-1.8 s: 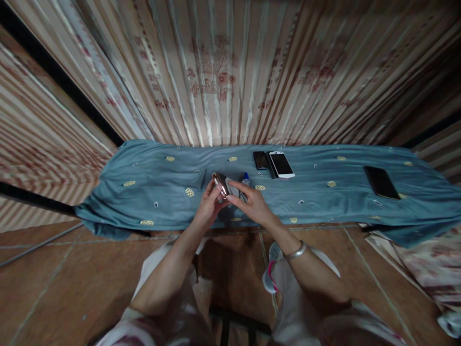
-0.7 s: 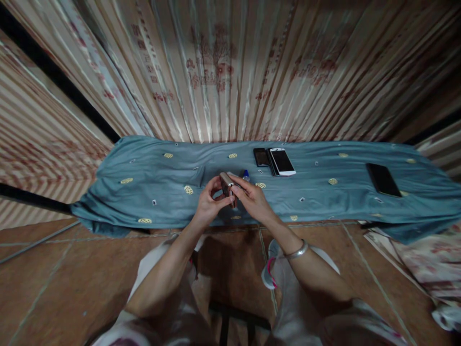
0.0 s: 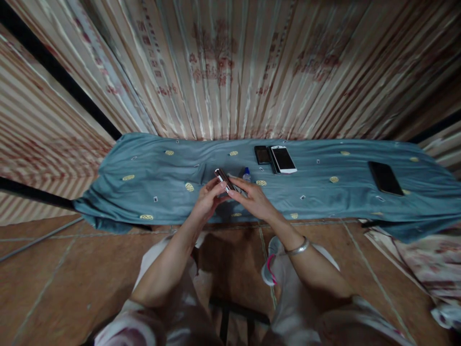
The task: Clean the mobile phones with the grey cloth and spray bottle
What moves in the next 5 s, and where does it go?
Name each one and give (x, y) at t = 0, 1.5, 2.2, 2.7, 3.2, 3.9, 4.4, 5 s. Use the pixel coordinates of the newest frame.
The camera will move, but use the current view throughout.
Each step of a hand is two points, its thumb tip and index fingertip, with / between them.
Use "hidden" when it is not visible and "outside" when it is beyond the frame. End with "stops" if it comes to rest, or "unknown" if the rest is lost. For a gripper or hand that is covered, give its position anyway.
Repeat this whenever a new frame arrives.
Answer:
checkered foldable flip phone: (224, 181) (226, 188) (236, 188) (239, 190) (237, 192) (234, 188) (238, 191) (236, 195)
small grey cloth: hidden hidden (252, 185) (258, 186) (257, 189) (256, 179) (243, 174) (236, 179)
left hand: (228, 183)/(226, 180) (221, 180)/(231, 186) (226, 190)/(244, 193) (228, 197)/(243, 198) (227, 195)/(244, 201) (225, 187)/(242, 192) (232, 189)/(245, 195) (232, 190)/(242, 195)
right hand: (227, 192)/(221, 178) (231, 186)/(224, 180) (252, 164)/(242, 174) (254, 161)/(252, 171) (248, 162)/(247, 172) (260, 161)/(249, 160) (245, 176)/(235, 163) (239, 180)/(227, 171)

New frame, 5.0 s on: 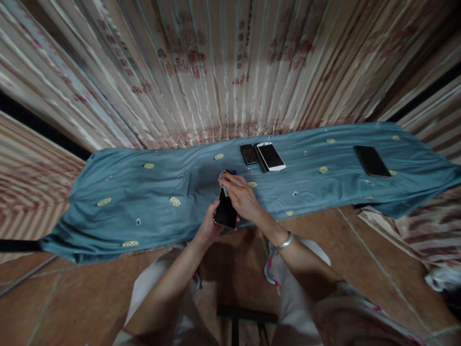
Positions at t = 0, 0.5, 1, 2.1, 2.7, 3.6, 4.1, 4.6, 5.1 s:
checkered foldable flip phone: (226, 205) (224, 195) (224, 200) (210, 190) (203, 183) (222, 196) (224, 203) (218, 195) (211, 191)
small grey cloth: (224, 187) (234, 181) (226, 185) (202, 203) (211, 195) (232, 179) (224, 180) (209, 189) (218, 189)
left hand: (221, 200)/(233, 203) (216, 197)/(231, 199) (210, 192)/(234, 198) (192, 187)/(217, 197) (189, 185)/(208, 186) (214, 195)/(226, 195) (213, 197)/(232, 198) (203, 195)/(224, 195) (199, 191)/(217, 186)
right hand: (227, 188)/(213, 180) (237, 179)/(228, 169) (230, 184)/(219, 175) (209, 214)/(193, 210) (217, 205)/(204, 200) (236, 182)/(225, 173) (229, 185)/(216, 178) (215, 201)/(202, 195) (225, 197)/(210, 192)

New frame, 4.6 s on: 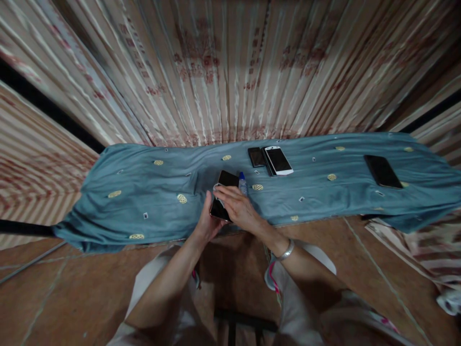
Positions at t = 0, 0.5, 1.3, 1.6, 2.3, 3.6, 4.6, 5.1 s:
checkered foldable flip phone: (225, 195) (218, 190) (214, 187) (216, 187) (228, 197) (220, 189) (208, 183) (213, 184)
small grey cloth: (217, 188) (225, 189) (210, 202) (208, 201) (224, 179) (228, 180) (218, 197) (208, 202)
left hand: (210, 193)/(230, 195) (206, 189)/(223, 186) (195, 187)/(219, 190) (198, 189)/(225, 192) (219, 193)/(233, 189) (209, 190)/(226, 187) (193, 184)/(215, 182) (192, 184)/(220, 183)
right hand: (222, 200)/(209, 194) (231, 197)/(217, 191) (218, 216)/(202, 209) (218, 218)/(200, 206) (233, 195)/(218, 178) (235, 192)/(221, 179) (227, 210)/(210, 200) (217, 215)/(199, 206)

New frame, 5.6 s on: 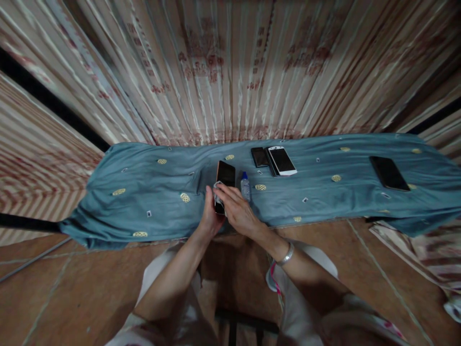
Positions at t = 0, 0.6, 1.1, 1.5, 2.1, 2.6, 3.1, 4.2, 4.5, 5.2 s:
checkered foldable flip phone: (225, 185) (224, 187) (223, 186) (222, 184) (232, 192) (236, 196) (236, 192) (217, 176) stops
small grey cloth: (218, 189) (222, 190) (230, 188) (218, 200) (224, 182) (240, 177) (246, 182) (230, 198) (229, 207) (245, 191)
left hand: (208, 187)/(224, 188) (209, 185)/(227, 186) (209, 182)/(228, 183) (202, 184)/(226, 188) (218, 190)/(234, 186) (231, 190)/(244, 194) (229, 189)/(240, 192) (207, 175)/(221, 178) (206, 176)/(220, 173) (209, 176)/(225, 172)
right hand: (225, 203)/(209, 188) (230, 200)/(215, 187) (237, 198)/(223, 185) (225, 211)/(209, 200) (230, 197)/(216, 185) (245, 180)/(235, 165) (247, 176)/(244, 166) (225, 195)/(225, 198) (224, 202)/(224, 205) (242, 190)/(241, 189)

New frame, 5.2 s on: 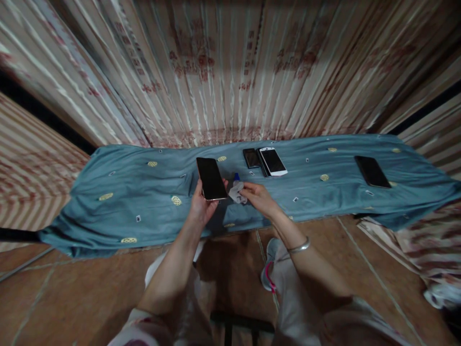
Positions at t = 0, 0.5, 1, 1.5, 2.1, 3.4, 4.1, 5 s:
checkered foldable flip phone: (211, 179) (206, 177) (205, 180) (216, 185) (213, 183) (202, 181) (229, 192) (239, 195)
small grey cloth: (237, 193) (227, 201) (225, 195) (223, 189) (212, 202) (220, 213) (253, 191) (264, 185)
left hand: (201, 179)/(217, 174) (202, 176)/(209, 174) (207, 178)/(206, 173) (212, 182)/(220, 185) (210, 185)/(213, 188) (191, 180)/(206, 175) (215, 187)/(235, 188) (228, 192)/(241, 191)
right hand: (234, 192)/(233, 191) (223, 199)/(225, 198) unknown

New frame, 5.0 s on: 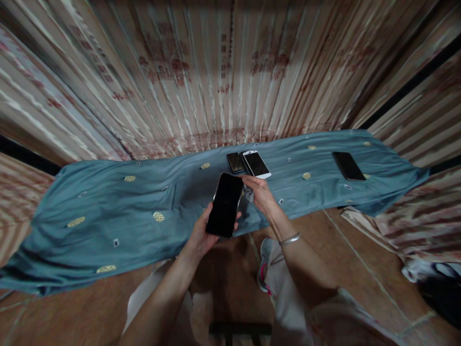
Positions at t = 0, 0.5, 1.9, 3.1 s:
checkered foldable flip phone: (225, 205) (220, 205) (207, 205) (233, 176)
left hand: (213, 203)/(227, 200) (205, 201)/(221, 199) (189, 194)/(205, 189) (233, 178)/(221, 168)
right hand: (239, 179)/(237, 178) (237, 186)/(234, 182) (224, 207)/(218, 204) (241, 180)/(242, 184)

